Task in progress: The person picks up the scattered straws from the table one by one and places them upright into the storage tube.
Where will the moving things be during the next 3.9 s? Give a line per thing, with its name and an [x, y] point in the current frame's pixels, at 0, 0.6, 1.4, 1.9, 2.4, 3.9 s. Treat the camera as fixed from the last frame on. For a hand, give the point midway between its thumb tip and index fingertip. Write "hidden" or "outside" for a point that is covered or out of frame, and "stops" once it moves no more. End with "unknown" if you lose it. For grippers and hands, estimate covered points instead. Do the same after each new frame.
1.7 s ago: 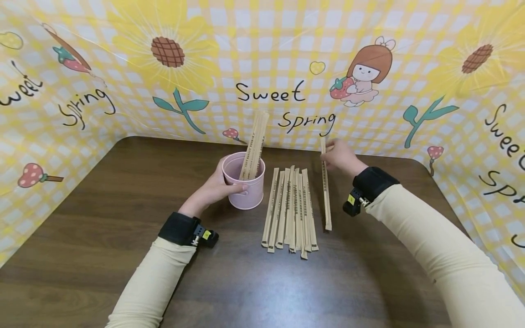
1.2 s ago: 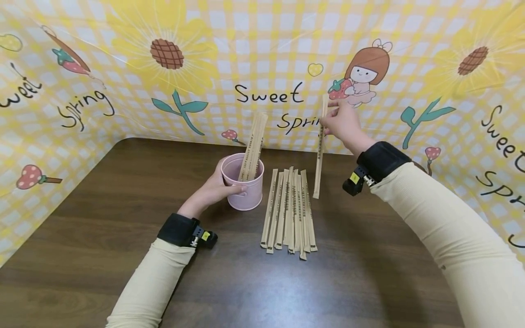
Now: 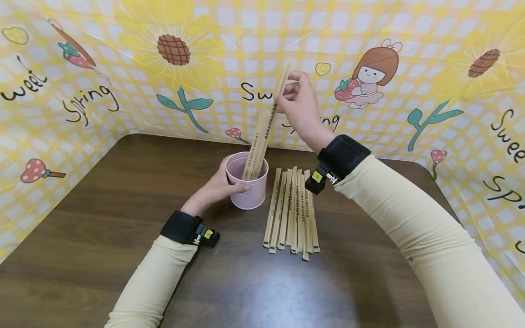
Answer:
paper-wrapped straw: [272, 118] [267, 142] [265, 151] [265, 151] [265, 150] hidden
right hand: [272, 86] [263, 115] [260, 132] [267, 126] [302, 141] [306, 188]

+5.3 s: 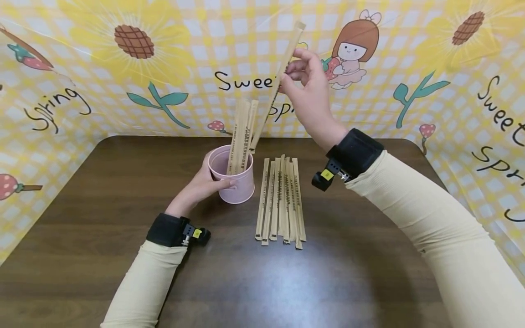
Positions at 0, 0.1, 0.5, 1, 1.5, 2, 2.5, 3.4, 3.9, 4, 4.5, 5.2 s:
paper-wrapped straw: [277, 87] [272, 92] [264, 116] [256, 131] [249, 141] [247, 144] [246, 144] hidden hidden hidden hidden hidden
paper-wrapped straw: [299, 199] [299, 199] [299, 199] [299, 199] [299, 199] [299, 199] [299, 199] [301, 201] [311, 194] [310, 186] [293, 96] [258, 101]
right hand: [279, 66] [273, 72] [262, 93] [255, 115] [247, 127] [246, 132] [280, 154] [288, 169] [292, 163] [293, 153] [291, 65] [257, 72]

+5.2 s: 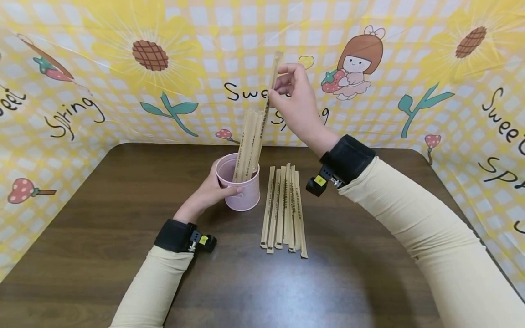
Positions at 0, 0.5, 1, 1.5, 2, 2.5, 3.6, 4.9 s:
paper-wrapped straw: [267, 111] [263, 130] [259, 146] [258, 151] [256, 151] [256, 152] hidden hidden
paper-wrapped straw: [300, 214] [300, 214] [300, 214] [300, 214] [300, 214] [300, 214] [304, 211] [290, 102]
right hand: [265, 83] [260, 103] [257, 124] [255, 134] [257, 134] [285, 149] [289, 184] [288, 67]

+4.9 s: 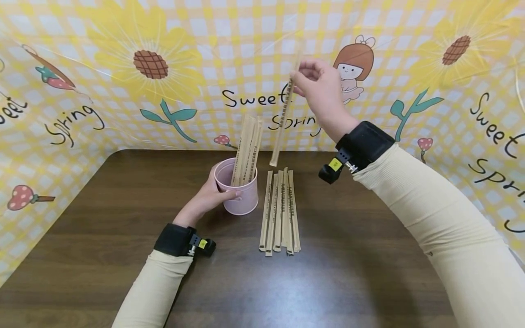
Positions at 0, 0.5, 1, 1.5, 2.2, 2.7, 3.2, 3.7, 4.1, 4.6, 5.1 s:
paper-wrapped straw: [286, 108] [264, 115] [259, 134] [254, 149] [250, 156] [250, 156] hidden hidden hidden hidden hidden
paper-wrapped straw: [294, 210] [294, 210] [294, 210] [294, 210] [294, 210] [294, 210] [296, 209] [300, 208] [302, 186] [285, 91] [262, 108]
right hand: [283, 74] [260, 87] [255, 113] [249, 132] [248, 139] [279, 168] [282, 185] [283, 186] [291, 158] [284, 67] [258, 85]

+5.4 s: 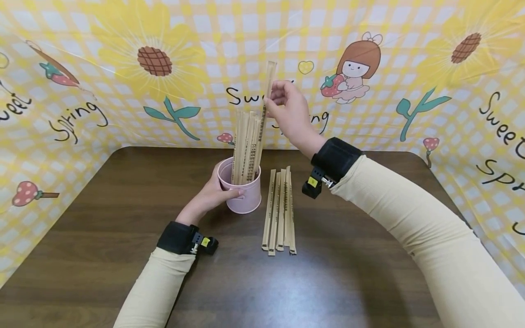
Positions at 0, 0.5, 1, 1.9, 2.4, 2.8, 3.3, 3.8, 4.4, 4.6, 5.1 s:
paper-wrapped straw: [264, 118] [262, 134] [259, 149] [253, 153] hidden hidden hidden hidden hidden hidden hidden
paper-wrapped straw: [291, 213] [291, 213] [291, 213] [291, 213] [291, 213] [291, 213] [293, 213] [305, 209] [301, 161] [298, 139] [283, 103]
right hand: [259, 95] [257, 116] [253, 134] [253, 138] [282, 171] [282, 183] [284, 185] [288, 185] [292, 130] [292, 111] [281, 76]

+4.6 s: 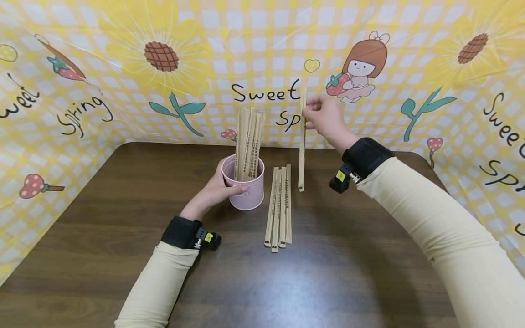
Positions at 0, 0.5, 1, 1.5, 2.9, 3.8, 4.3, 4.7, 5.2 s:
paper-wrapped straw: [303, 137] [289, 101] [271, 98] [266, 119] [260, 149] [257, 152] hidden hidden hidden
right hand: [296, 109] [287, 74] [270, 74] [263, 95] [256, 138] [276, 149] [281, 179] stops

